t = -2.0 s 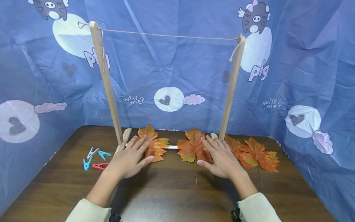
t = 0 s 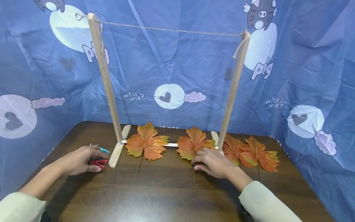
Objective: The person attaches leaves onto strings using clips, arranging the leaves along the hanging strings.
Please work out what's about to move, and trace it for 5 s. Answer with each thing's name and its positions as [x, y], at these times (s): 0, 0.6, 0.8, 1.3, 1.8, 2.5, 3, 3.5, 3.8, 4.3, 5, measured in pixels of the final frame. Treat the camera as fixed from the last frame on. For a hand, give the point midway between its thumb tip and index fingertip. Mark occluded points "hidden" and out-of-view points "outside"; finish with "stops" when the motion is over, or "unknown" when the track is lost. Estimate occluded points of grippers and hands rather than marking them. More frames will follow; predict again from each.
orange maple leaf: [194, 144] [198, 135] [204, 133] [198, 139] [201, 128] [209, 113] [210, 103] [211, 96] stops
red clothespin: [100, 163] [102, 163] [104, 161] [110, 152] [123, 144] [150, 114] [177, 74] [200, 33] [210, 18] [217, 21] [218, 29]
left hand: [108, 162] [109, 163] [110, 161] [115, 153] [128, 146] [152, 117] [177, 80] [201, 34] [209, 18] [215, 20] [216, 27]
right hand: [190, 163] [191, 153] [193, 147] [200, 130] [209, 112] [213, 88] [214, 76] [215, 69] [211, 67] stops

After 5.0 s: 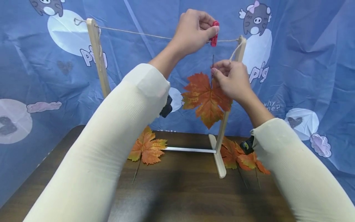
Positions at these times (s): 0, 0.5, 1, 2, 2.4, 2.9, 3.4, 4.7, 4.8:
orange maple leaf: [207, 97] [206, 95] [203, 91] [206, 91] [204, 87] stops
red clothespin: [215, 34] [213, 39] [214, 41] stops
left hand: [213, 32] [213, 36] [212, 39] [208, 36] [191, 30] [165, 38] [146, 72] [108, 150] [106, 152]
right hand: [208, 71] [207, 68] [207, 63] [209, 64] [209, 67] [195, 80] [177, 103] [138, 161] [136, 164]

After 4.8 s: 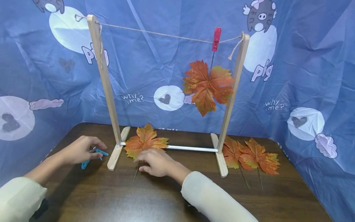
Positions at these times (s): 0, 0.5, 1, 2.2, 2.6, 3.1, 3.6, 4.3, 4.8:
orange maple leaf: [145, 141] [145, 141] [146, 142] [156, 138] [163, 150] [167, 141] [171, 128] [171, 110] [180, 99]
blue clothespin: [101, 152] [101, 153] [101, 153] [102, 152] [107, 149] [121, 145] [132, 126] [149, 80] [163, 46]
left hand: [108, 150] [105, 152] [106, 154] [110, 153] [113, 149] [126, 143] [135, 126] [151, 79] [165, 46]
right hand: [137, 163] [135, 168] [138, 165] [141, 150] [149, 137] [161, 119] [170, 101] [177, 78] [183, 65]

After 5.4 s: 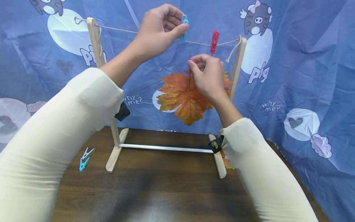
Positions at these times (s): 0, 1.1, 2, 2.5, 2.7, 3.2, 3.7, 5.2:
orange maple leaf: [185, 97] [186, 98] [187, 93] [186, 93] [186, 92] [182, 89] stops
blue clothespin: [184, 28] [192, 42] [191, 44] [191, 47] [191, 47] [192, 45] stops
left hand: [184, 29] [191, 40] [190, 42] [190, 44] [190, 43] [190, 41] [182, 44] [111, 131]
right hand: [186, 64] [187, 67] [187, 63] [186, 63] [186, 63] [187, 66] [197, 81] [250, 147]

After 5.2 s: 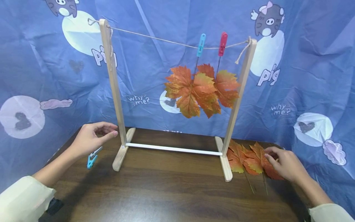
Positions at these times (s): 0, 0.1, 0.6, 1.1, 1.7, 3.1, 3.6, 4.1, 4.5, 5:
orange maple leaf: [260, 159] [260, 159] [260, 159] [262, 160] [262, 159] [272, 179] [284, 176] [295, 171] [292, 162] [286, 159]
left hand: [119, 130] [115, 132] [101, 142] [99, 142] [100, 143] [103, 145] [103, 145] [101, 144] [101, 141] [104, 143]
right hand: [257, 151] [259, 155] [261, 171] [257, 174] [251, 174] [244, 167] [249, 172] [257, 164] [257, 156] [252, 152]

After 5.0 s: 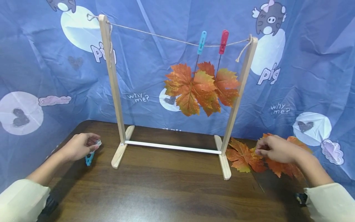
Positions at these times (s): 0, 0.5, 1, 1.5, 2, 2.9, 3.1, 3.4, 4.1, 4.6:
orange maple leaf: [285, 158] [254, 163] [223, 166] [198, 161] [174, 147] [166, 114] [167, 106] [170, 99] [172, 98] [172, 95]
white clothespin: [97, 144] [108, 148] [125, 139] [139, 131] [150, 103] [166, 44] [170, 31] [176, 23] [177, 34] [178, 39]
left hand: [103, 140] [114, 142] [129, 135] [142, 127] [152, 102] [166, 43] [170, 31] [175, 21] [178, 31] [178, 36]
right hand: [251, 151] [228, 149] [208, 146] [188, 138] [175, 125] [167, 91] [169, 83] [172, 76] [174, 74] [174, 71]

